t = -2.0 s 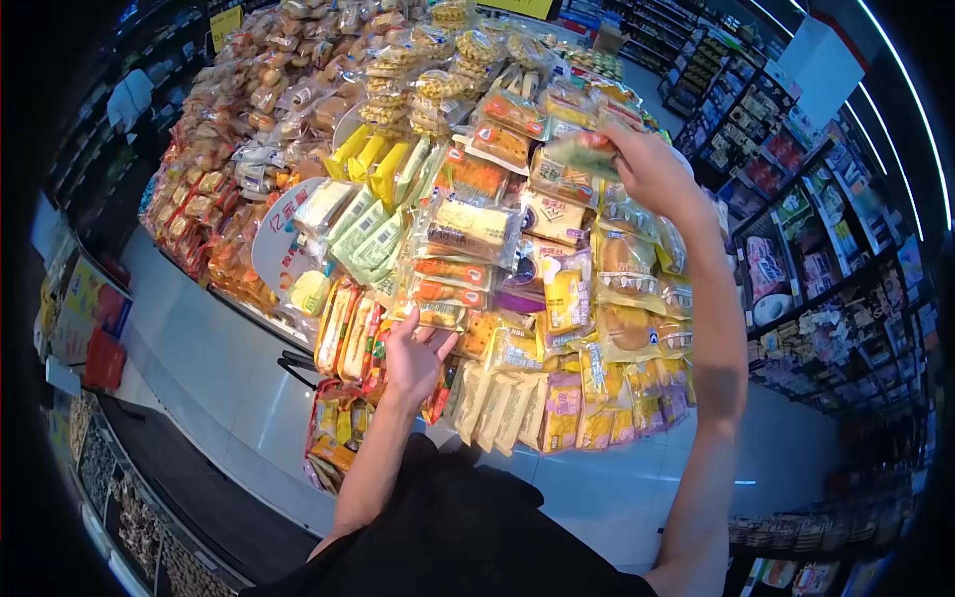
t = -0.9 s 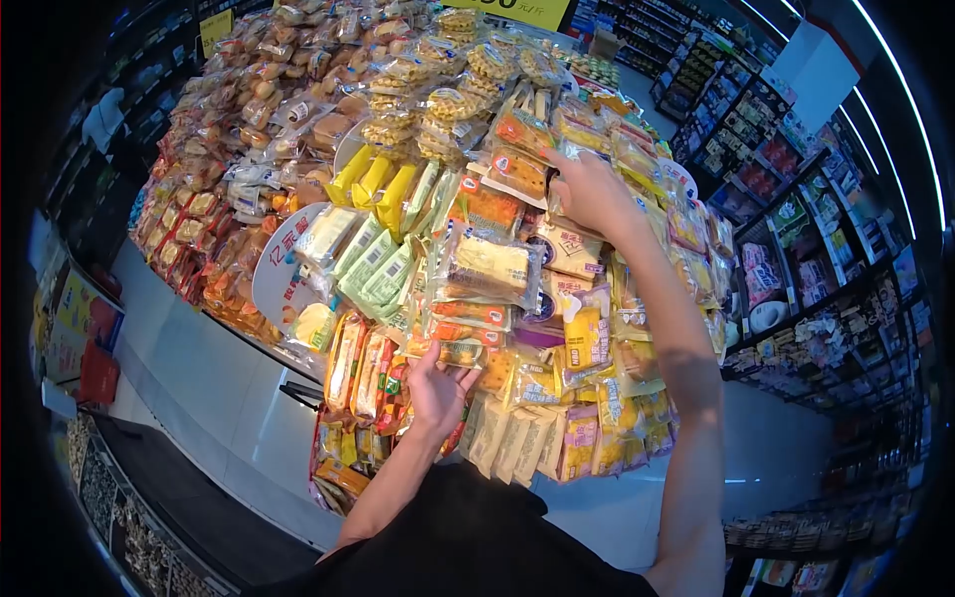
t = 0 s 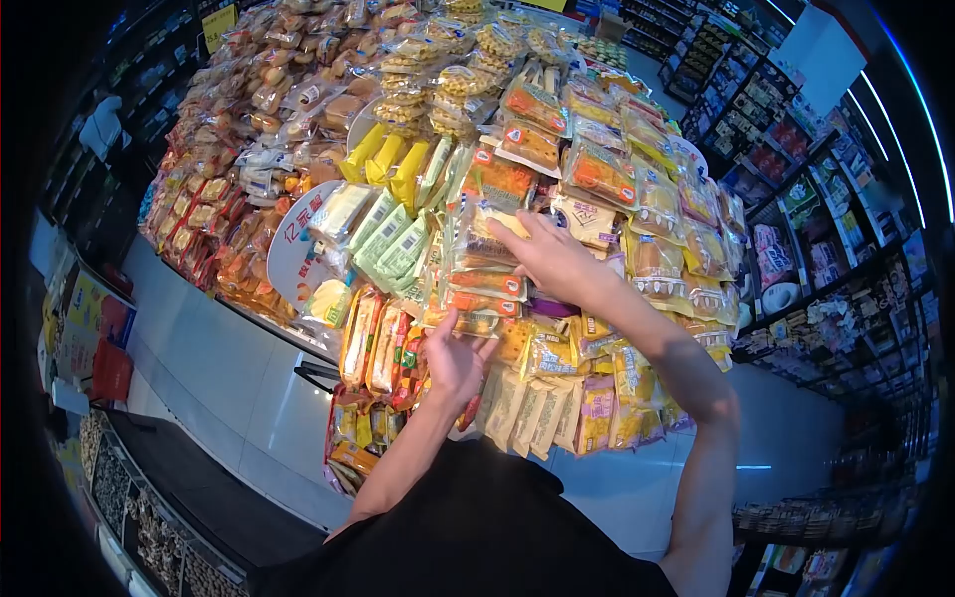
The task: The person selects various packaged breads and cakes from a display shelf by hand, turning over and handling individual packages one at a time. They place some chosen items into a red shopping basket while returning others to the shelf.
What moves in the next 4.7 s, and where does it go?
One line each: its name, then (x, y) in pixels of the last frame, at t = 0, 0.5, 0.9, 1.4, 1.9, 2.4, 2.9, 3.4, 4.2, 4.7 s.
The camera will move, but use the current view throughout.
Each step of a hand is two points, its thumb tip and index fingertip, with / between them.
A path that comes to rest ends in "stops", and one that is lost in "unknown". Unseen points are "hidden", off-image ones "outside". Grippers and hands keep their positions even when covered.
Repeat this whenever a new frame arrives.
clear-wrapped pale yellow cake slice: (489, 228) (494, 238) (512, 210) (484, 237) (389, 159) (393, 154) (404, 155) stops
orange and green toast packet: (486, 281) (486, 281) (486, 281) (486, 281) (486, 281) (486, 281) (478, 245) (480, 247) (599, 90) (589, 115)
right hand: (525, 268)/(493, 221) (538, 257)/(499, 224) (556, 226)/(545, 205) (514, 258)/(512, 229) (411, 172)/(396, 148) (410, 185)/(379, 147) (509, 292)/(476, 221) (488, 299)/(472, 221) (610, 115)/(610, 77) (619, 149)/(602, 115)

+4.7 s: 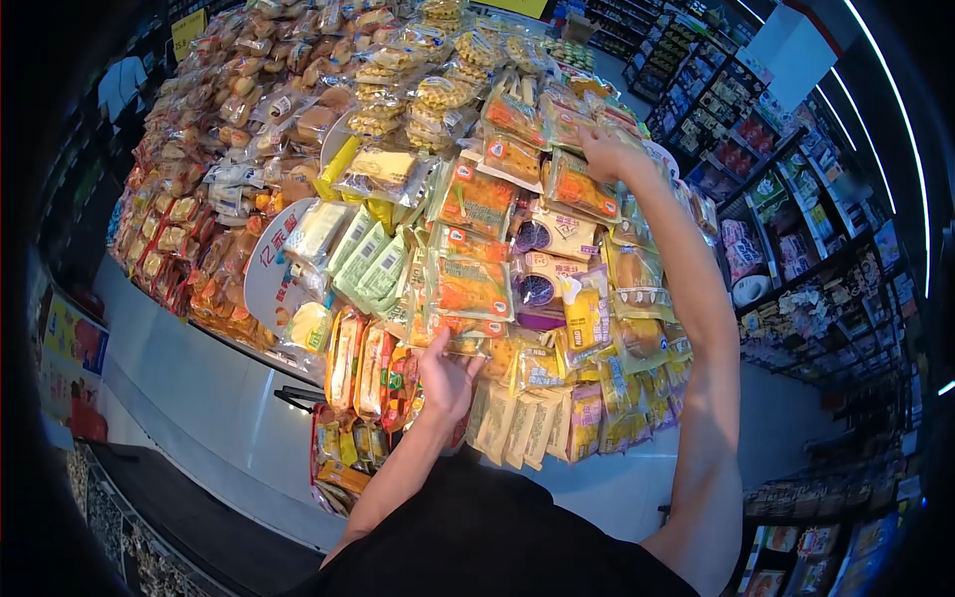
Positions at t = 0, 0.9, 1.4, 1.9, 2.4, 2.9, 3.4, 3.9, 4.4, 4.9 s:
orange and green toast packet: (470, 287) (467, 286) (465, 290) (536, 55) (520, 86) (522, 86) (533, 90) stops
clear bag of waffles: hidden hidden hidden hidden hidden hidden (534, 39) (448, 69) (437, 77) (447, 78)
right hand: (599, 160)/(581, 125) (478, 336)/(454, 271) (479, 332)/(441, 265) (537, 80)/(533, 37) (541, 103)/(529, 87) (543, 92)/(540, 87) (522, 53)/(539, 40) (460, 86)/(465, 60) (451, 96)/(455, 55) (462, 218)/(446, 172)

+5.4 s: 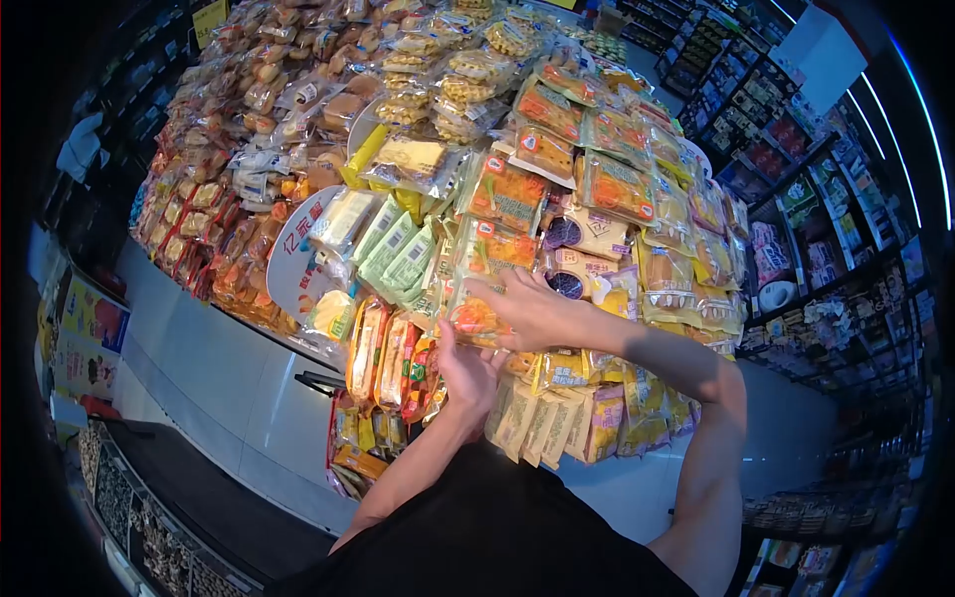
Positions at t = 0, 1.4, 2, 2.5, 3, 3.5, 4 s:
orange and green toast packet: (482, 310) (555, 102) stops
orange and green toast packet: hidden (478, 312) (469, 306) (588, 81) (584, 42) (561, 68) (565, 74)
left hand: (440, 319)/(475, 306) (446, 320)/(471, 309) (464, 337)/(470, 317) (479, 349)/(501, 322) (420, 404)/(421, 381) (392, 398)/(392, 377) (457, 399)/(456, 382)
right hand: (504, 345)/(477, 281) (532, 178)/(536, 148) (491, 349)/(463, 288) (617, 72)/(614, 46) (606, 51)/(599, 34) (570, 71)/(569, 59) (504, 259)/(490, 243)

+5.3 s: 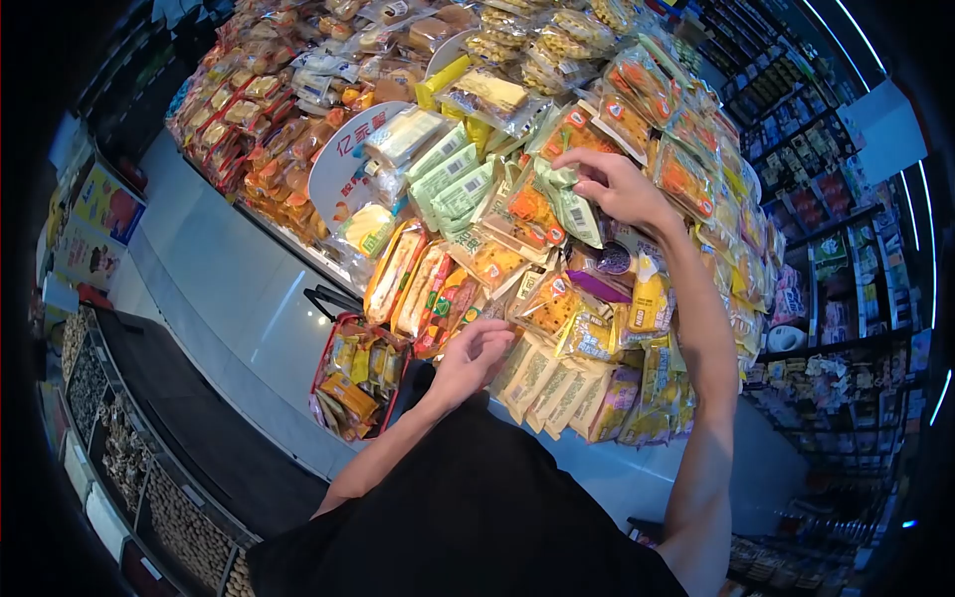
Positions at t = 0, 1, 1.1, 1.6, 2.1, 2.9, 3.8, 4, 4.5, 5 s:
small pale green snack packet: (570, 206) (533, 187) (546, 177) (544, 192) (555, 174) hidden hidden hidden hidden hidden
orange and green toast packet: (531, 210) (533, 229) (534, 211) (539, 219) (530, 226) (489, 255) (456, 287) (465, 286) (477, 253) (541, 237)
left hand: (502, 343)/(504, 328) (515, 222)/(500, 190) (513, 215)/(496, 182) (532, 215)/(509, 203) (508, 216)/(512, 228) (451, 249)/(496, 225) (422, 272)/(439, 252) (437, 272)/(454, 254) (441, 273)/(470, 252) (464, 272)/(499, 258)
right hand: (579, 192)/(557, 168) (550, 210)/(541, 173) (569, 196)/(555, 162) (577, 207)/(563, 174) (583, 194)/(570, 151) (509, 282)/(508, 231) (573, 173)/(574, 144) (571, 175)/(573, 148) (478, 318)/(476, 263) (548, 280)/(542, 210)

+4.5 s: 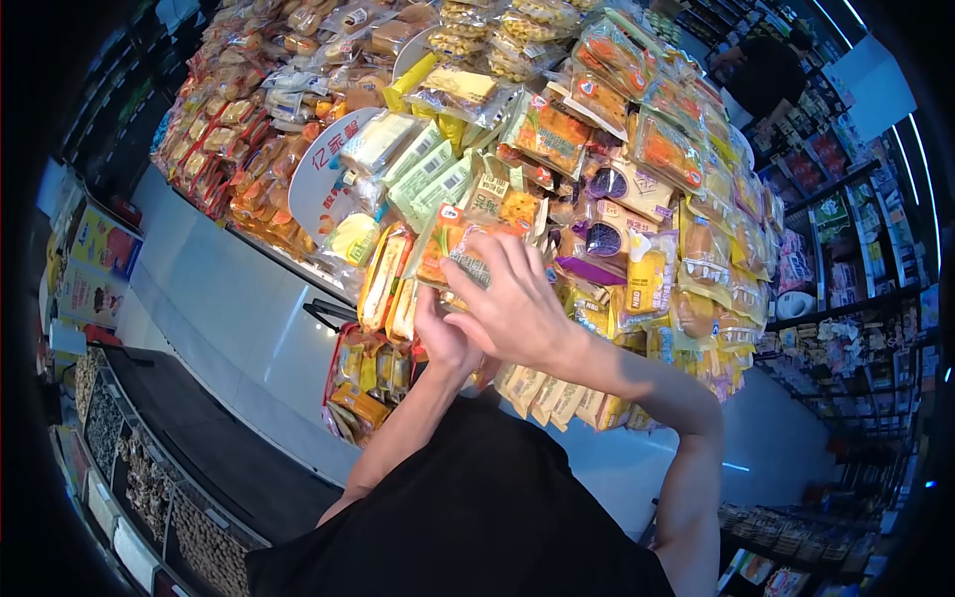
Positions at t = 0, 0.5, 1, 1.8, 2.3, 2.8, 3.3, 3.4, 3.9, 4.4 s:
orange and green toast packet: (460, 251) (519, 227) (504, 255) (508, 212) stops
orange and green toast packet: hidden (479, 294) (472, 297) (424, 328) (415, 352) (335, 462) (308, 488) (293, 487) (254, 403) (229, 438)
left hand: (425, 275)/(452, 251) (445, 272)/(481, 254) (428, 272)/(468, 251) (361, 303)/(422, 275) (336, 346)/(363, 319) (293, 468)/(309, 445) (264, 504)/(275, 483) (251, 501)/(257, 484) (182, 453)/(189, 448) (196, 429)/(214, 423)
right hand: (463, 317)/(452, 262) (529, 271)/(513, 199) (695, 135)/(684, 88) (545, 193)/(539, 151) (415, 404)/(401, 346) (384, 462)/(384, 464) (324, 508)/(335, 510) (307, 503)/(322, 507) (235, 405)/(239, 414) (219, 439)/(222, 443)

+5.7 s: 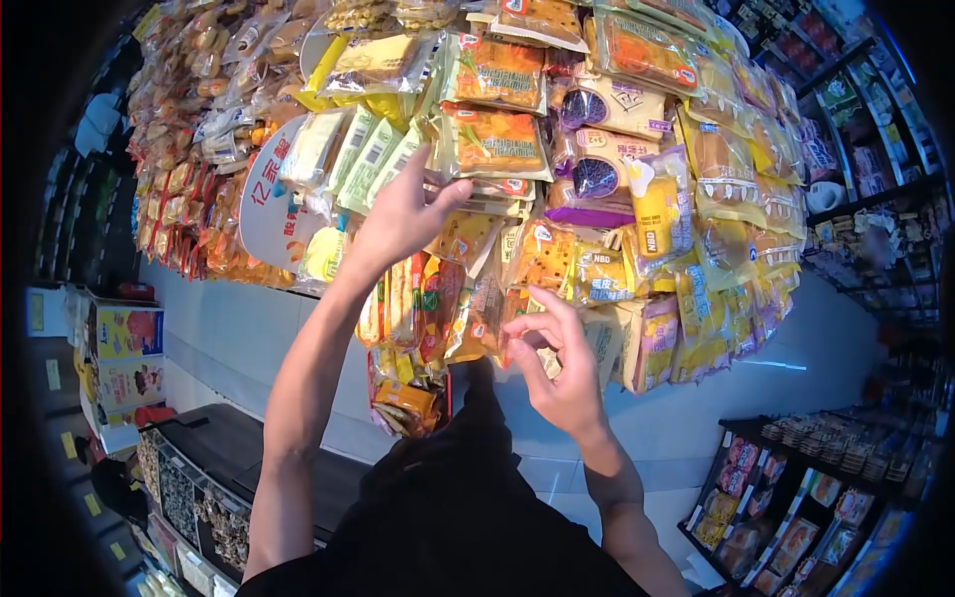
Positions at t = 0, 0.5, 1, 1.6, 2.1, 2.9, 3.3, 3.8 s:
long orange and red bread packets: (403, 399) (403, 399) (403, 399) (397, 397) (399, 403) (422, 375) (455, 323) (463, 319)
left hand: (462, 179)/(432, 155) (383, 236)/(379, 223) (371, 493)/(370, 494) (336, 504)/(338, 501) (331, 509)/(331, 505) (385, 397)/(393, 368) (432, 334)/(438, 333) (414, 322)/(458, 341)
right hand: (516, 344)/(533, 291) (462, 285)/(453, 231) (409, 403)/(412, 398) (413, 418)/(420, 388) (402, 419)/(409, 402) (516, 388)/(453, 387) (510, 353)/(490, 347) (513, 345)/(489, 343)

